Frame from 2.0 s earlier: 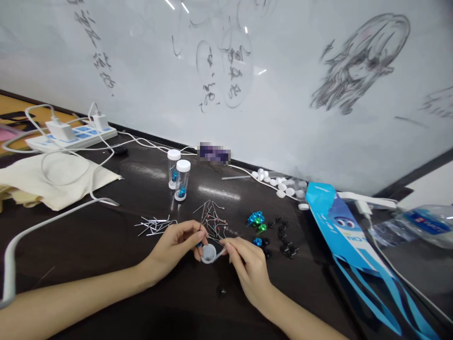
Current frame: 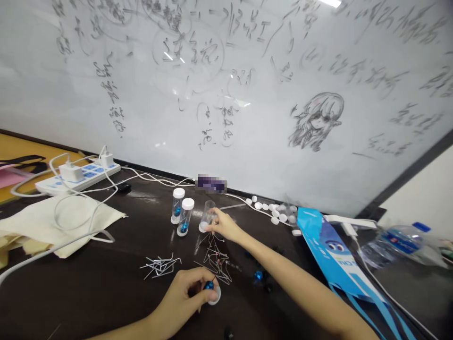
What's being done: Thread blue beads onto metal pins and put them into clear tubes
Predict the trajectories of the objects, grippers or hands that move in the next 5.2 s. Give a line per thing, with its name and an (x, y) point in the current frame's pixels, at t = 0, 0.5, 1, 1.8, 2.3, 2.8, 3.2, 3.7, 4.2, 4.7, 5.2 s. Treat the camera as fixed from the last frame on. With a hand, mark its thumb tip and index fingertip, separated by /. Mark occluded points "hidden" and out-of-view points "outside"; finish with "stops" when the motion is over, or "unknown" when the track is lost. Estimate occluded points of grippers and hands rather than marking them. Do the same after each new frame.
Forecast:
metal pin with blue beads: (209, 285) (209, 286) (209, 283) (210, 278) (210, 273) (208, 276) (209, 279) (211, 280) (214, 285) stops
black bead: (229, 333) (229, 333) (229, 333) outside hidden hidden hidden (225, 288) stops
left hand: (218, 293)/(218, 295) (218, 293)/(218, 292) (216, 290)/(217, 287) (216, 281)/(214, 276) (216, 278)/(217, 272) (215, 285)/(213, 278) (217, 290)/(216, 279) (216, 288)/(213, 277) (218, 296)/(216, 283) stops
right hand: (205, 225)/(207, 217) (216, 194)/(215, 197) (224, 212)/(220, 212) outside (221, 334)/(202, 335) (227, 303)/(217, 293) (223, 298)/(216, 294) (224, 295)/(228, 289) (222, 298)/(229, 293) (220, 298)/(226, 295) (221, 295)/(227, 288)

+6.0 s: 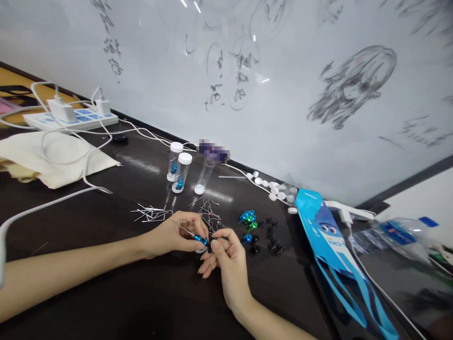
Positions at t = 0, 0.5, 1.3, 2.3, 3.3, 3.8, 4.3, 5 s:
metal pin with blue beads: (200, 239) (200, 230) (200, 237) (199, 233) stops
black bead: (210, 243) (210, 236) (210, 244) (209, 238) (210, 237) (209, 233) (209, 236) (209, 237)
left hand: (205, 250)/(200, 241) (206, 236)/(200, 229) (205, 247)/(200, 238) (206, 242)/(201, 233) (206, 241)/(201, 232) (205, 237)/(201, 229) (205, 240)/(201, 231) (206, 241)/(201, 232)
right hand: (213, 237)/(215, 237) (209, 242)/(214, 235) (215, 236)/(211, 250) (211, 239)/(208, 244) (212, 240)/(214, 236) (213, 240)/(214, 235) (211, 241)/(213, 236) (211, 241)/(213, 239)

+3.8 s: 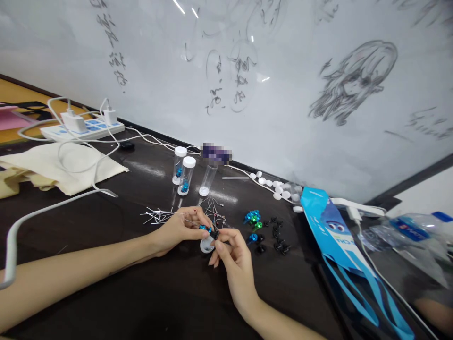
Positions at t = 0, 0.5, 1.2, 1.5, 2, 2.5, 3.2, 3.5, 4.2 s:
right hand: (218, 240)/(219, 235) (217, 241)/(219, 236) (216, 241)/(219, 239) (217, 240)/(220, 238) (221, 238)/(219, 236) (235, 235)/(219, 234) stops

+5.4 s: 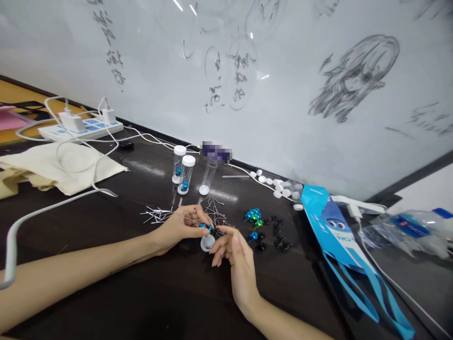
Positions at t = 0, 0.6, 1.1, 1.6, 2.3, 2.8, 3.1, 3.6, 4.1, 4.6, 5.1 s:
right hand: (235, 233)/(219, 230) (235, 233)/(219, 229) (233, 232)/(218, 228) (234, 233)/(219, 232) (232, 234)/(219, 229) (229, 234)/(219, 230) (217, 239)/(217, 239) (217, 238)/(215, 241) (217, 239)/(217, 238) stops

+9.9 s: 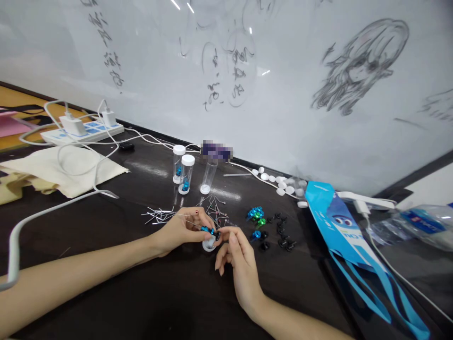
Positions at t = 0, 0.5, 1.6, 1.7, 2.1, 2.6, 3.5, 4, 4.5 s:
right hand: (231, 233)/(220, 233) (228, 234)/(218, 236) (220, 238)/(215, 249) (221, 237)/(216, 248) (219, 239)/(217, 244) (219, 237)/(216, 246) (219, 239)/(217, 241) (218, 239)/(217, 245) (219, 239)/(218, 240)

